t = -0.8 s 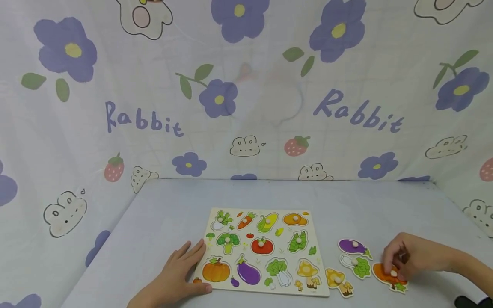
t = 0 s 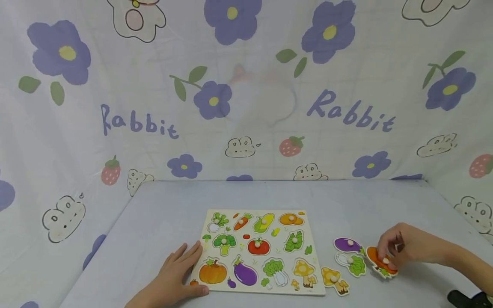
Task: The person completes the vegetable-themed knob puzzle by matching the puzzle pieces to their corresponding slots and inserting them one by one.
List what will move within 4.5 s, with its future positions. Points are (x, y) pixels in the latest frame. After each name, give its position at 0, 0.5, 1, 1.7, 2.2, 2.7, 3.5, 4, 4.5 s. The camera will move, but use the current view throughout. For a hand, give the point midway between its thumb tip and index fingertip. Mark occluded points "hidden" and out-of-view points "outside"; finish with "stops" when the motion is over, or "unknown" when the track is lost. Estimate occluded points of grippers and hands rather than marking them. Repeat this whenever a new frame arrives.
orange pumpkin puzzle piece: (381, 261) (348, 242) (308, 242) (243, 261) (223, 272) (217, 272) (209, 272) stops
right hand: (375, 251) (345, 235) (307, 234) (249, 248) (232, 259) (225, 259) (216, 259) stops

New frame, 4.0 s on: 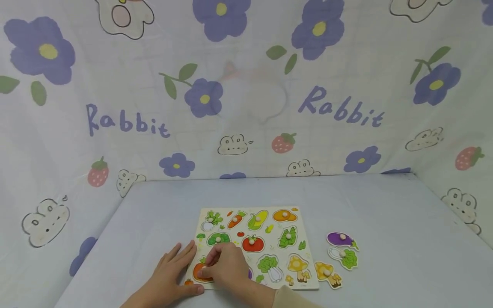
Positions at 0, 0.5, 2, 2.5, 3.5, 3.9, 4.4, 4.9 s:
purple eggplant puzzle piece: (341, 240) (341, 240) (341, 240) (341, 238) (339, 235) (336, 229) (330, 219) (309, 226)
right hand: (211, 258) (211, 258) (290, 227) (336, 229) (336, 228) (335, 224) (329, 215) (309, 223)

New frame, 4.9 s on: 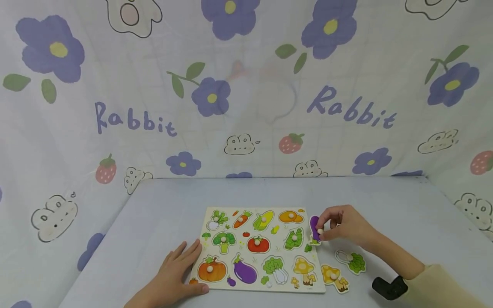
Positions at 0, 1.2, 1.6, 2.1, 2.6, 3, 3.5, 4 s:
purple eggplant puzzle piece: (316, 228) (256, 266) (247, 271) (248, 268) (251, 266) (247, 268) (244, 271) (244, 272)
right hand: (316, 225) (259, 256) (251, 259) (250, 256) (254, 256) (250, 258) (243, 259) (243, 259)

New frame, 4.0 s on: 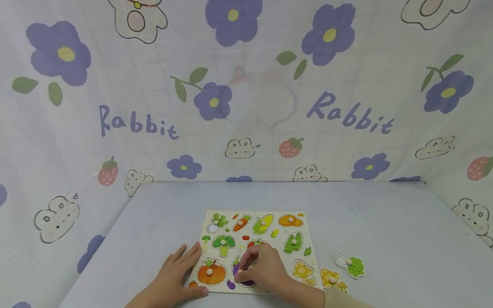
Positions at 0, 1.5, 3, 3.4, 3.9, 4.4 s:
right hand: (243, 262) (251, 256) (342, 251) (342, 253) (343, 251) (339, 247)

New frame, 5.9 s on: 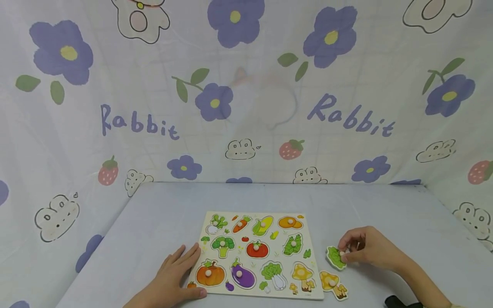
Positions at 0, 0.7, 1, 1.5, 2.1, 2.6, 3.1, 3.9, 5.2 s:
green and white cabbage puzzle piece: (337, 257) (334, 256) (332, 258) (307, 273) (278, 272) (277, 271) (274, 274) stops
right hand: (336, 245) (332, 245) (329, 246) (307, 259) (280, 258) (280, 257) (275, 261) (274, 262) (328, 267)

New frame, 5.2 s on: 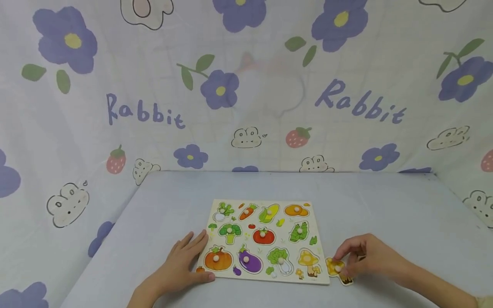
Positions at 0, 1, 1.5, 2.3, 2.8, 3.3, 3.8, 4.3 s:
yellow mushroom puzzle piece: (338, 269) (339, 270) (339, 271) (329, 266) (311, 262) (309, 263) (309, 262) hidden
right hand: (334, 255) (333, 260) (333, 259) (324, 253) (308, 250) stops

